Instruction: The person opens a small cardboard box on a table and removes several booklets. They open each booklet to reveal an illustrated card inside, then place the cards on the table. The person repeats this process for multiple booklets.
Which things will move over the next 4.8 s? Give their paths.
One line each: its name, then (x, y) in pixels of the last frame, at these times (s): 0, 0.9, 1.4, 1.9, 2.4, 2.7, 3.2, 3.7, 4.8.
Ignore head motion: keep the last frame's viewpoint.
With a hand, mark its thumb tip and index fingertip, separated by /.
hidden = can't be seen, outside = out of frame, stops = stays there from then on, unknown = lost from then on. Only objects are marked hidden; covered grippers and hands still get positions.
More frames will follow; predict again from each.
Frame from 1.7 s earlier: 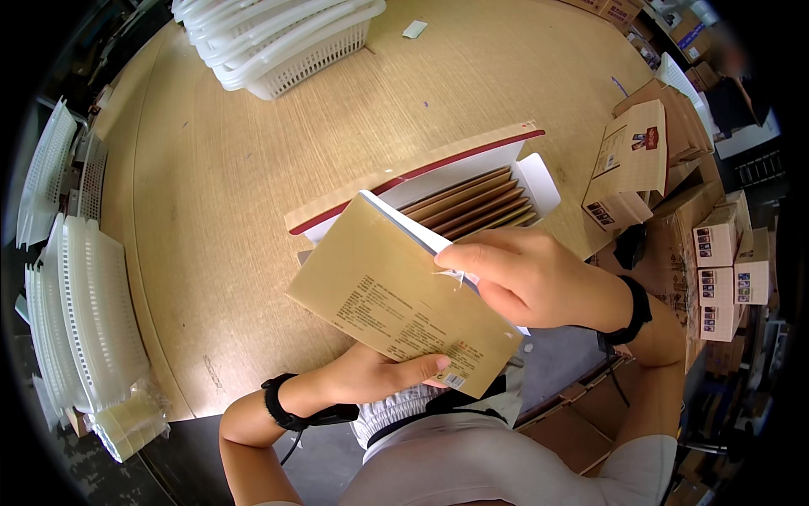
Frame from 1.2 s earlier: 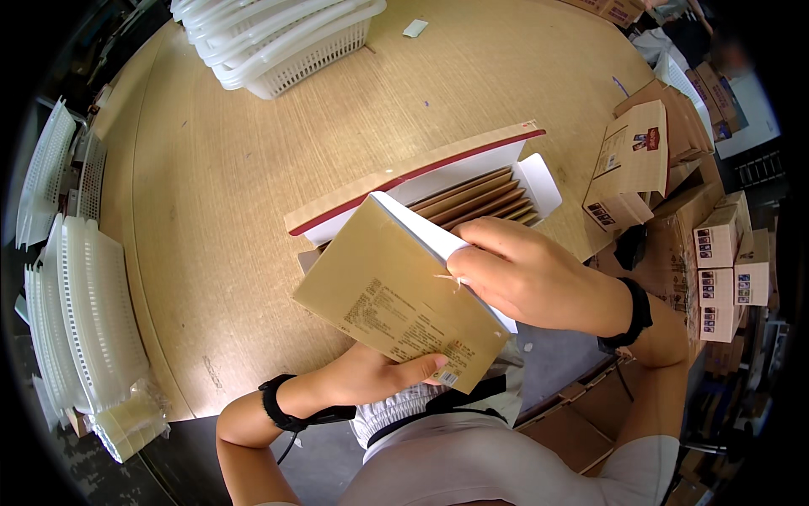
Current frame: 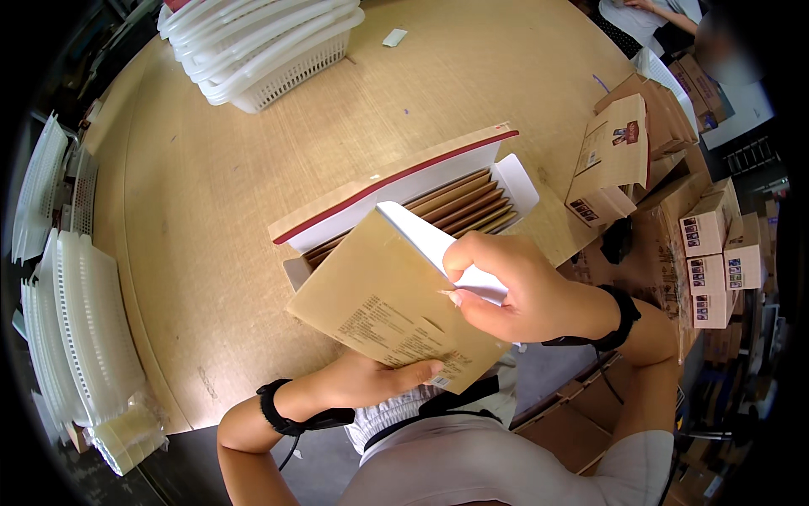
tan paper envelope with white flap: (398, 299) (369, 358) (369, 358) (377, 260) (376, 291) (379, 288) (393, 272) (407, 266) (397, 267)
illustrated character card: hidden hidden hidden hidden hidden (374, 297) (414, 275) (426, 264) (456, 258)
left hand: (436, 366)/(443, 333) (382, 361)/(379, 362) (384, 358)/(380, 362) (381, 327)/(385, 266) (417, 333)/(380, 250) (417, 330)/(383, 260) (427, 308)/(385, 270) (431, 311)/(390, 271) (438, 297)/(401, 265)
right hand: (464, 294)/(458, 281) (464, 358)/(441, 345) (460, 360)/(438, 346) (462, 323)/(459, 296) (456, 338)/(452, 299) (455, 322)/(449, 301) (458, 315)/(469, 306) (460, 307)/(475, 305) (477, 295)/(514, 295)

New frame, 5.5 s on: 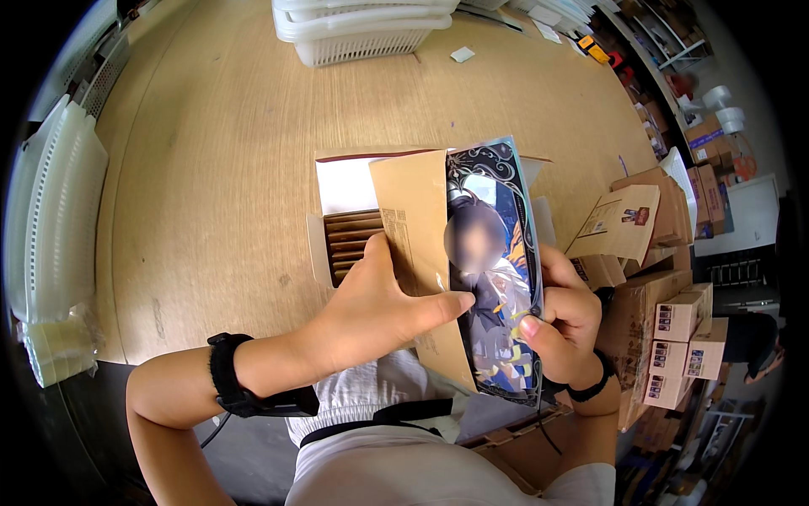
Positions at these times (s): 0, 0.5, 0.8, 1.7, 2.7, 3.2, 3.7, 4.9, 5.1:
tan paper envelope with white flap: (420, 259) (442, 286) (439, 295) (431, 308) (210, 271) (163, 211) (248, 194) (246, 154) (246, 148)
illustrated character card: (493, 269) (625, 263) (528, 255) (514, 263) (283, 313) (211, 269) (223, 188) (209, 183) (209, 183)
stack of white plastic baskets: (364, 23) (364, 23) (364, 23) (364, 23) (364, 23) (364, 23) (364, 23) (364, 23) outside
left hand: (466, 297)/(412, 253) (476, 313)/(414, 243) (470, 329)/(412, 253) (420, 313)/(440, 276) (258, 349)/(259, 287) (211, 287)/(176, 216) (213, 195)/(215, 150) (315, 64)/(316, 78) (347, 30)/(348, 44)
right hand: (518, 322)/(545, 333) (626, 298)/(598, 269) (558, 278)/(528, 247) (532, 273)/(497, 256) (322, 345)/(349, 343) (375, 331)/(383, 319) (447, 280)/(455, 254) (479, 216)/(491, 191) (499, 214)/(511, 195)

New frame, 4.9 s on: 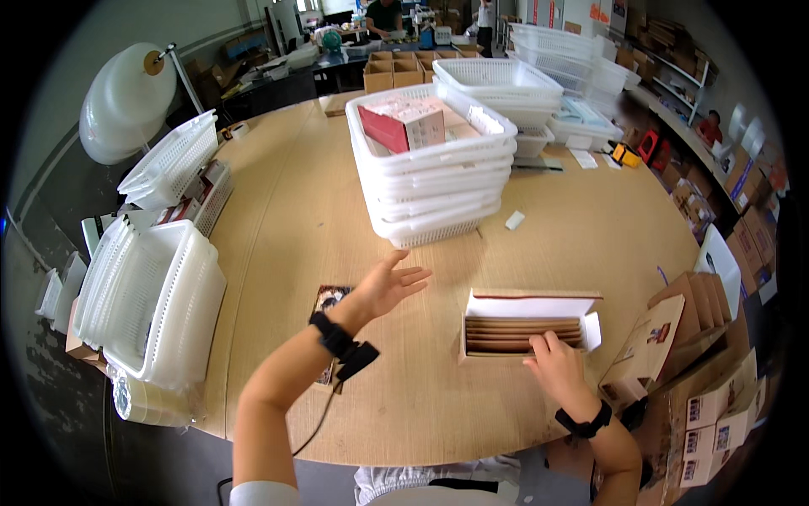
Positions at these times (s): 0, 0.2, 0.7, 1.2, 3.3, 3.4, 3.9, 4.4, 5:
open cardboard box with red-edged lid: (525, 333) (525, 333) (525, 333) (550, 321) (547, 289) stops
stack of white plastic baskets: (432, 164) (432, 160) (420, 149) (391, 128) (402, 137) stops
left hand: (404, 254)/(404, 257) (423, 215)/(425, 221) (408, 188)/(409, 189) (376, 164)/(376, 164) (330, 375)/(332, 348) (333, 371)/(334, 344) (324, 401)/(321, 373) (326, 405)/(308, 366) (331, 401)/(310, 357)
right hand: (527, 363)/(535, 344) (544, 359)/(552, 344) (545, 361)/(555, 350) (545, 355)/(551, 350) (551, 417)/(562, 394) (556, 422)/(567, 399) (556, 396)/(564, 374) (555, 323)/(566, 297) (558, 316)/(561, 317)

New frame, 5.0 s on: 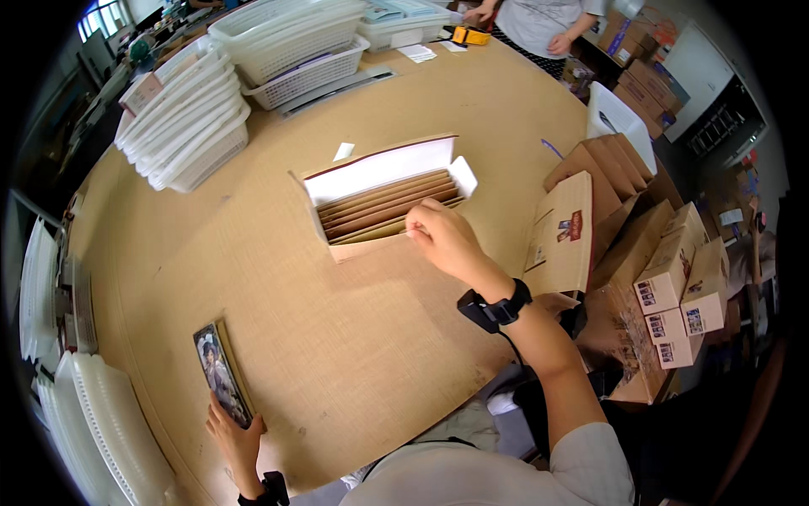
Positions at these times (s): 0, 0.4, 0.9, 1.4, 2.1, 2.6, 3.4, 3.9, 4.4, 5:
open cardboard box with red-edged lid: (386, 205) (396, 250) stops
tan paper envelope with white flap: hidden hidden hidden hidden hidden hidden hidden (385, 265) (390, 412) (365, 411)
left hand: (253, 422)/(208, 394) (277, 426)/(226, 398) (279, 427)/(226, 399) (271, 427)/(223, 401) (275, 418)/(225, 399) (267, 423)/(224, 396) (271, 424)/(227, 398) (276, 421)/(229, 395) (335, 450)/(317, 409) (339, 426)/(345, 410)
right hand: (415, 230)/(419, 230) (438, 267)/(440, 265) (422, 268)/(432, 265) (415, 270)/(418, 268) (405, 265)/(408, 264) (391, 263)/(396, 264) (404, 271)/(402, 273) (425, 252)/(415, 242) (419, 395)/(423, 386) (427, 429)/(430, 424)

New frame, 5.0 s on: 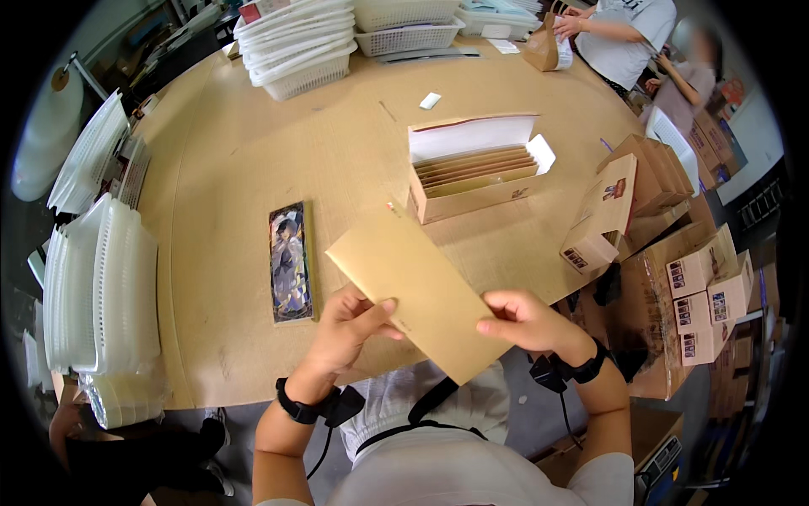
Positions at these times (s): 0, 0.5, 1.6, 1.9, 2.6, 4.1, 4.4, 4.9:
tan paper envelope with white flap: (420, 293) (383, 295) (390, 307) (395, 297) (435, 292) (420, 321) (423, 319) (410, 280)
left hand: (388, 303)/(399, 289) (413, 325)/(398, 254) (458, 344)/(450, 249) (463, 327)/(453, 239) (433, 325)/(430, 258) (424, 350)/(441, 332) (430, 352)/(454, 329) (428, 310)/(444, 285)
right hand: (475, 327)/(477, 328) (474, 321)/(469, 307) (456, 334)/(468, 303) (467, 304)/(461, 264) (473, 283)/(460, 261) (453, 312)/(451, 309) (453, 318)/(461, 309) (448, 293)/(453, 286)

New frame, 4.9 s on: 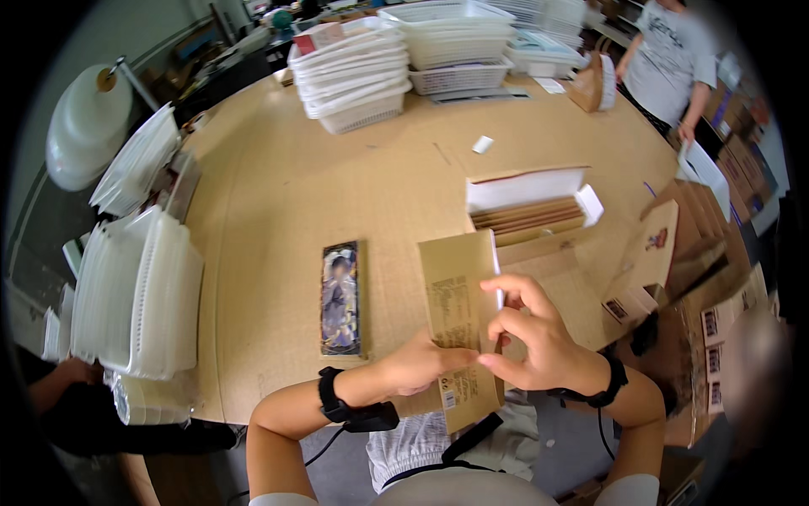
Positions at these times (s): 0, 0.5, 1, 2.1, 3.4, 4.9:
tan paper envelope with white flap: (461, 329) (473, 307) (458, 302) (448, 291) (440, 281) (421, 279)
left hand: (476, 358)/(492, 335) (476, 332)/(486, 310) (459, 327)/(467, 306) (447, 302)/(451, 284) (437, 293)/(441, 277) (410, 284)/(415, 262)
right hand: (497, 343)/(503, 338) (510, 324)/(506, 307) (509, 358)/(499, 334) (518, 332)/(525, 337) (526, 331)/(521, 324) (523, 330)/(515, 314)

